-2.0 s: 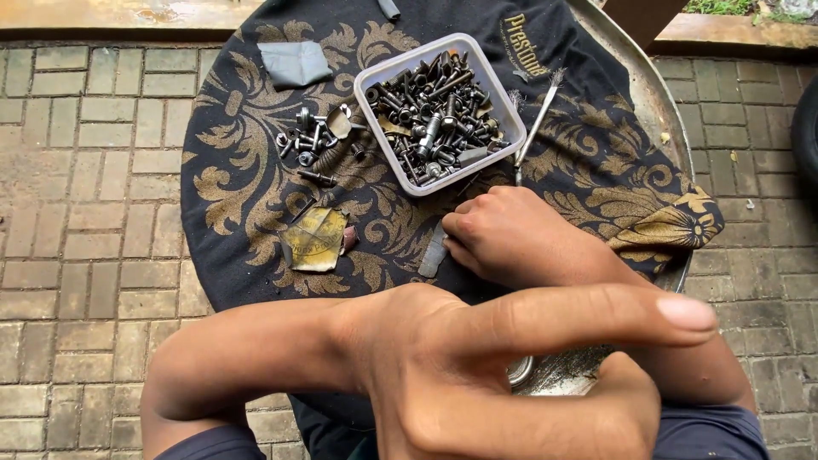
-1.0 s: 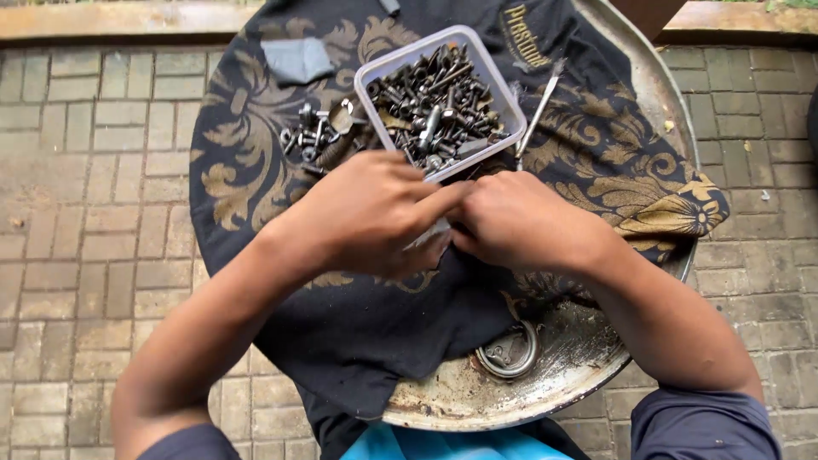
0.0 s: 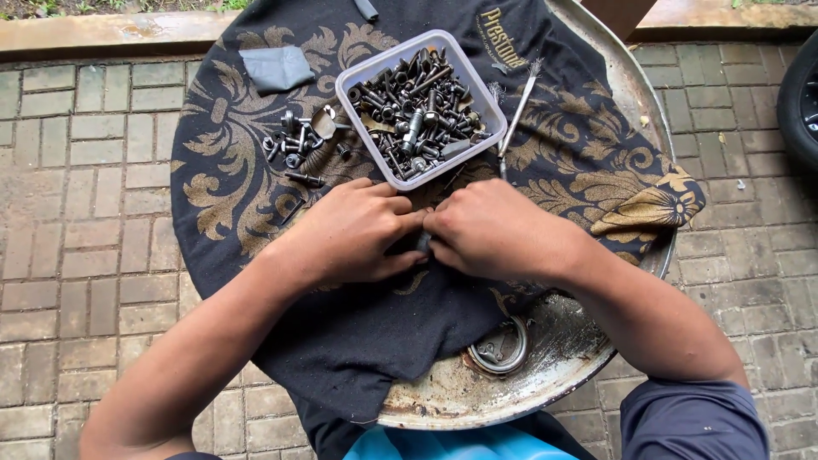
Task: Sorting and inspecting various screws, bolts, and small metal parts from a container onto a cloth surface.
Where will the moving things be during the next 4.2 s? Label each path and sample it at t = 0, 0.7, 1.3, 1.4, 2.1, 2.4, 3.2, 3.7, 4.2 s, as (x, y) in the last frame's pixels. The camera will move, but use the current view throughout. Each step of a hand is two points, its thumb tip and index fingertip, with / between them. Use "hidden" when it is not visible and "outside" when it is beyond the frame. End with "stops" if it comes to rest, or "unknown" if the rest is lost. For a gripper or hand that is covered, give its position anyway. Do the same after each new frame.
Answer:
left hand: (418, 259)/(418, 226) (418, 260)/(414, 228) (415, 258)/(409, 230) (417, 258)/(409, 230) (414, 237)/(399, 226) (423, 4)/(411, 3) (452, 103)/(447, 89) (424, 259)/(414, 227) (414, 256)/(419, 224)

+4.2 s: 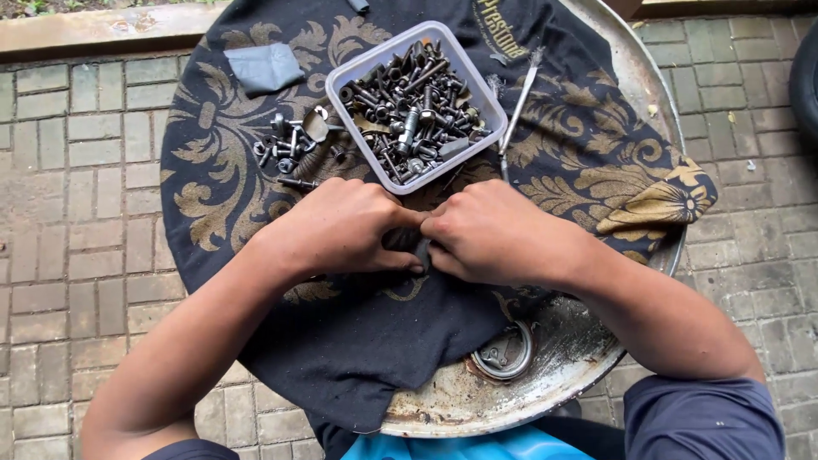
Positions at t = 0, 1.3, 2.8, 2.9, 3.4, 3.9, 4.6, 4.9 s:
right hand: (437, 247)/(450, 248) (437, 250)/(445, 245) (430, 259)/(444, 258) (434, 249)/(443, 240) (432, 257)/(446, 256) (438, 234)/(454, 228) (429, 252)/(443, 254) (428, 259)/(442, 259)

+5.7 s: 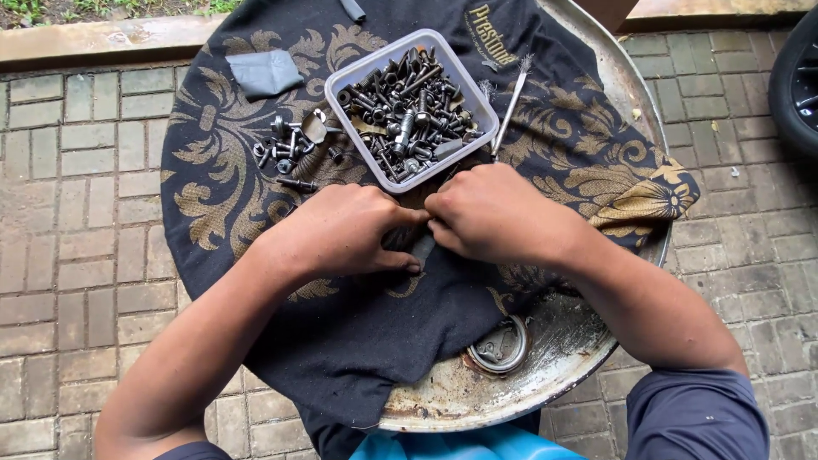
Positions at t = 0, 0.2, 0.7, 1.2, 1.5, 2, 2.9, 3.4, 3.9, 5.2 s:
left hand: (412, 264)/(414, 229) (410, 264)/(414, 229) (409, 265)/(413, 228) (409, 262)/(410, 233) (411, 266)/(408, 231) (414, 267)/(406, 234) (412, 266)/(407, 243) (412, 266)/(400, 246) (403, 265)/(394, 249) (410, 274)/(404, 245)
right hand: (437, 221)/(452, 222) (430, 232)/(439, 234) (434, 227)/(444, 226) (439, 230)/(450, 227) (438, 233)/(451, 226) (447, 223)/(461, 218) (441, 240)/(444, 237) (431, 251)/(439, 246) (431, 261)/(442, 252) (438, 237)/(455, 239)

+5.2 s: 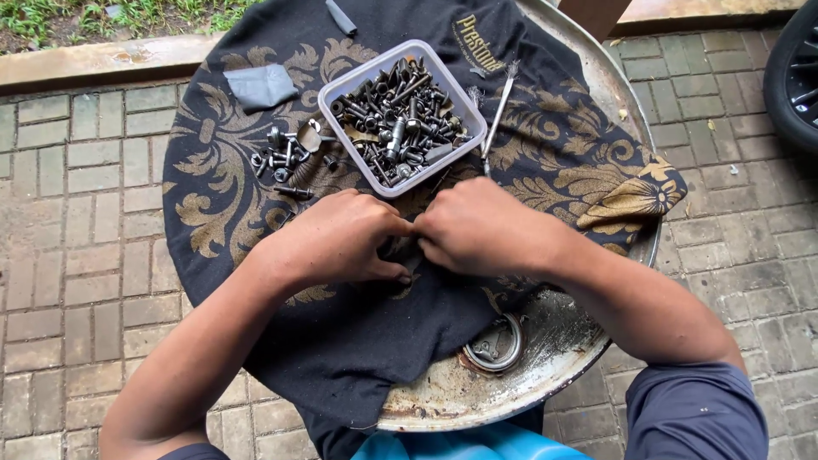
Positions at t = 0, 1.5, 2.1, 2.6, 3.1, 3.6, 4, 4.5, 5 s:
left hand: (402, 278)/(396, 250) (402, 279)/(406, 241) (402, 278)/(406, 238) (403, 281)/(408, 238) (402, 282)/(407, 235) (402, 280)/(409, 233) (403, 282)/(406, 232) (401, 280)/(403, 238) (402, 281)/(402, 240)
right hand: (428, 241)/(445, 242) (427, 242)/(447, 236) (423, 242)/(445, 240) (421, 249)/(443, 246) (417, 259)/(441, 254) (426, 244)/(448, 238) (433, 247)/(442, 243) (428, 258)/(432, 247) (429, 260)/(433, 245)

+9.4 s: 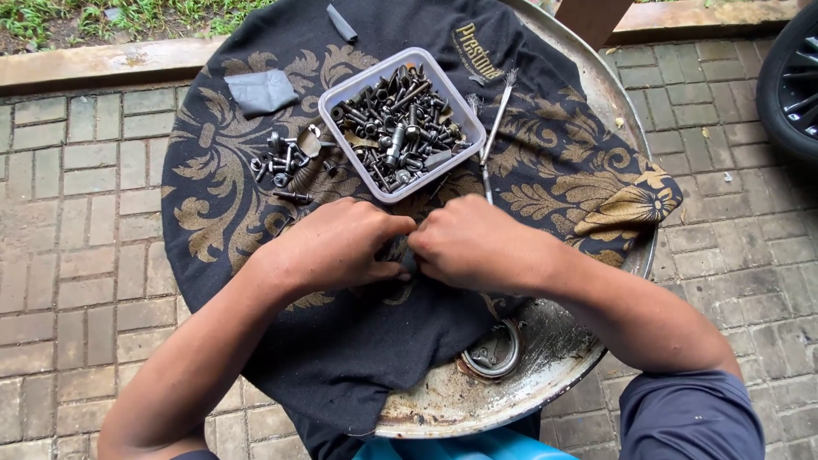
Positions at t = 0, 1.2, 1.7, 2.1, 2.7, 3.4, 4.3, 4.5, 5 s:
right hand: (427, 255)/(435, 252) (433, 247)/(443, 245) (432, 246)/(442, 244) (429, 254)/(439, 252) (429, 253)/(438, 254) (422, 272)/(436, 268) (425, 270)/(436, 265) (431, 259)/(440, 254) (433, 243)/(445, 241)

